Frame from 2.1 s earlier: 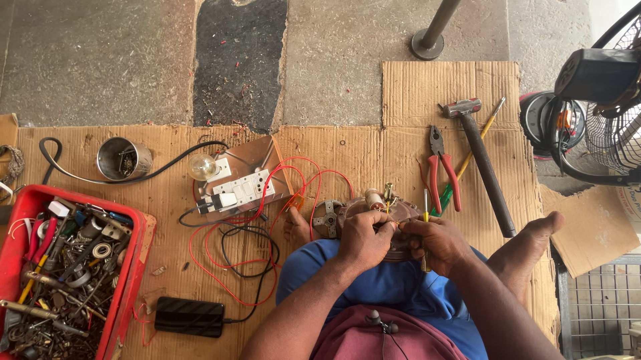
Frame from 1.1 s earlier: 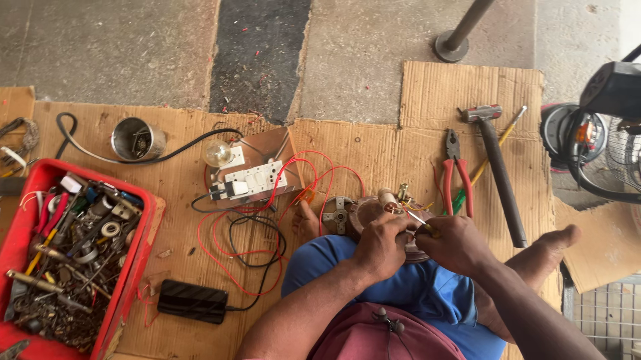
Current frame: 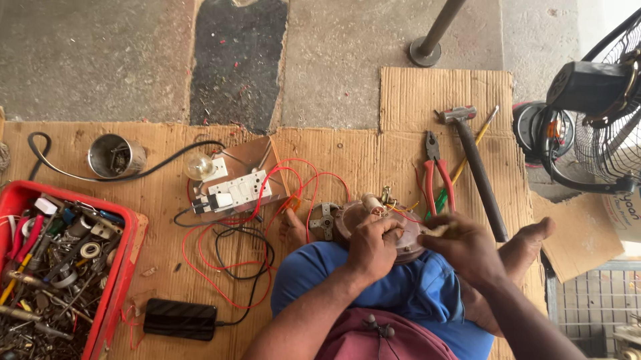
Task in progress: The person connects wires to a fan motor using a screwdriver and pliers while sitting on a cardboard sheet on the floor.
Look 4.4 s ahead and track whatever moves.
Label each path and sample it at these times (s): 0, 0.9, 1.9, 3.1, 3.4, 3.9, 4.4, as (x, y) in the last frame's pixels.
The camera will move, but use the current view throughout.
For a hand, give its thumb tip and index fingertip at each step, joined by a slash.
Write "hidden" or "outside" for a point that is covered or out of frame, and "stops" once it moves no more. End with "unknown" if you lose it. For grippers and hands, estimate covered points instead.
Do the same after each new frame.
small yellow-handled screwdriver: (441, 229) (452, 216) (457, 202) (435, 207) (421, 208) (438, 215) (422, 222)
left hand: (400, 229)/(400, 224) (409, 222)/(410, 217) (393, 217)/(398, 218) (369, 210)/(370, 210) (373, 218)/(375, 219) (399, 228)/(399, 224) (392, 223)/(392, 221)
right hand: (423, 240)/(428, 230) (428, 228)/(424, 206) (435, 205)/(436, 195) (417, 217)/(416, 209) (402, 219)/(402, 211) (414, 223)/(409, 218) (401, 228)/(402, 235)

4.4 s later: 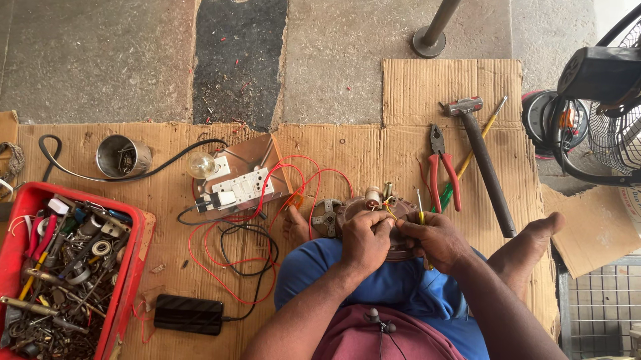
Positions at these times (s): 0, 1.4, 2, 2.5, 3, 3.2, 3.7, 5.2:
left hand: (390, 219)/(391, 216) (390, 218)/(395, 212) (395, 218)/(399, 212) (395, 220)/(400, 213) (394, 221)/(398, 212) (395, 217)/(398, 211) (396, 219)/(400, 213) (399, 220)/(411, 206)
right hand: (401, 223)/(401, 230) (401, 214)/(395, 217) (414, 217)/(412, 209) (400, 220)/(402, 212) (407, 213)/(401, 218) (414, 220)/(411, 210) (404, 220)/(407, 213) (407, 221)/(408, 213)

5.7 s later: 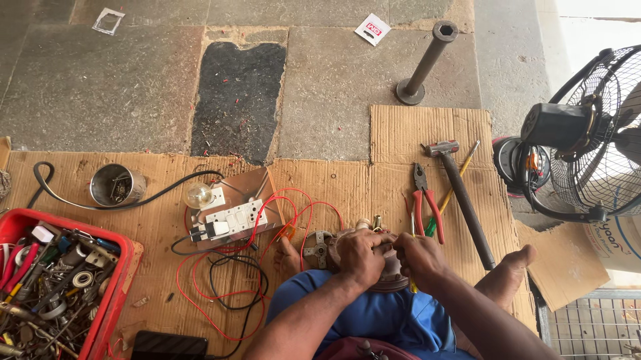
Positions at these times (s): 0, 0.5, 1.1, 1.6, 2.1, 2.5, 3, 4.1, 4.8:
small yellow-handled screwdriver: (413, 241) (409, 237) (409, 244) (407, 240) (409, 242) (422, 239) (410, 241) (415, 235) (438, 233)
left hand: (385, 243)/(393, 237) (382, 243)/(389, 236) (381, 247)/(390, 238) (382, 247)/(389, 236) (385, 246)/(387, 238) (386, 243)/(385, 238) (386, 243)/(387, 236) (381, 237)/(381, 231) (378, 245)/(377, 236)
right hand: (398, 239)/(396, 250) (395, 235)/(394, 245) (399, 240)/(395, 252) (397, 237)/(396, 249) (396, 238)/(393, 252) (404, 243)/(402, 240) (393, 243)/(394, 239) (394, 232)/(388, 234) (422, 228)/(418, 226)

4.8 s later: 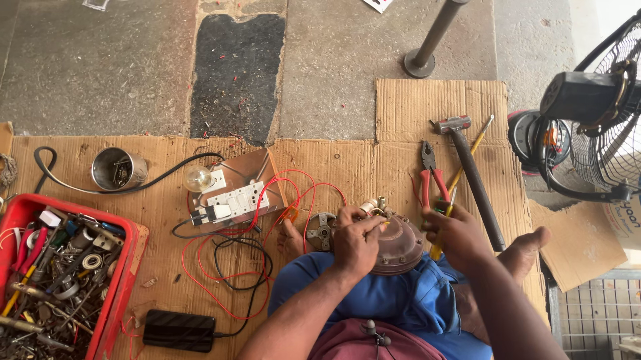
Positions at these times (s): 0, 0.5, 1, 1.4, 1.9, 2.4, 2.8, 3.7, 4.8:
small yellow-handled screwdriver: (447, 214) (421, 237) (413, 236) (409, 233) (420, 230) (410, 232) (406, 231) (415, 229) (415, 230)
right hand: (430, 209)/(425, 207) (431, 242)/(426, 237) (422, 239)/(417, 235) (419, 230)/(418, 242) (413, 227)/(418, 221) (415, 228)/(414, 243) (412, 230)/(413, 243) (411, 234)/(415, 222) (408, 231)/(412, 221)

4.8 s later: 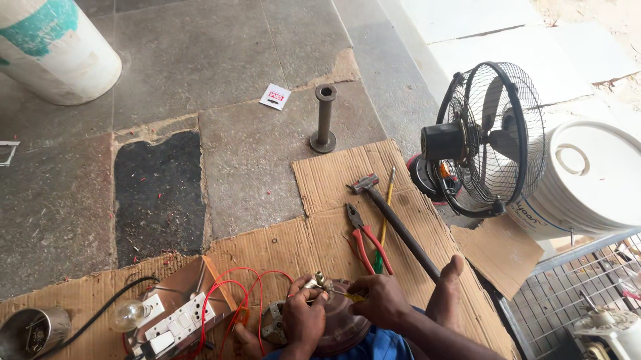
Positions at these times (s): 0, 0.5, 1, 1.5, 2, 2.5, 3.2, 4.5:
left hand: (324, 294)/(322, 293) (327, 295)/(323, 295) (325, 294)/(323, 296) (326, 293)/(324, 294) (323, 292)/(321, 295) (325, 292)/(323, 294) (326, 291)/(322, 294) (306, 291)/(289, 269)

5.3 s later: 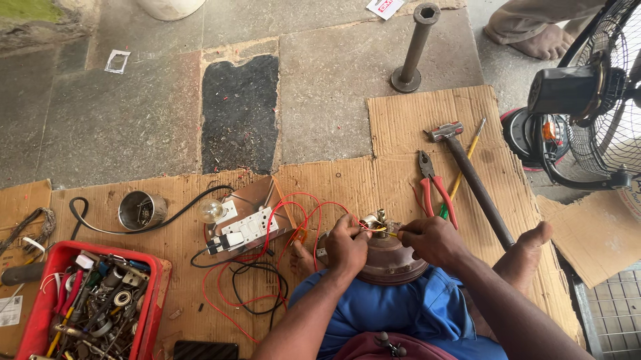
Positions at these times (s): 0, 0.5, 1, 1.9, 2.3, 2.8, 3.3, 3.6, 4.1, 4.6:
small yellow-handled screwdriver: (399, 235) (395, 239) (402, 231) (420, 212) (412, 212) (425, 213) (416, 215) (416, 213) (415, 215) (407, 212)
thin red and yellow motor wires: (376, 229) (375, 230) (377, 232) (388, 219) (382, 220) (392, 217) (387, 218) (387, 217) (387, 218) (379, 217)
left hand: (368, 233)/(350, 214) (371, 237)/(354, 219) (380, 241)/(369, 226) (394, 218)/(398, 212) (396, 218)/(393, 215) (396, 220)/(397, 213) (398, 216)/(396, 213) (397, 218)/(397, 213) (391, 223)/(393, 218) (378, 233)/(379, 228)
right hand: (399, 233)/(401, 231) (397, 238)/(397, 235) (408, 221)/(398, 226) (395, 217)/(398, 213) (391, 213)/(396, 217) (403, 207)/(399, 219) (397, 214)/(395, 215) (399, 212)/(397, 214) (396, 216)/(392, 220) (395, 224)/(396, 202)

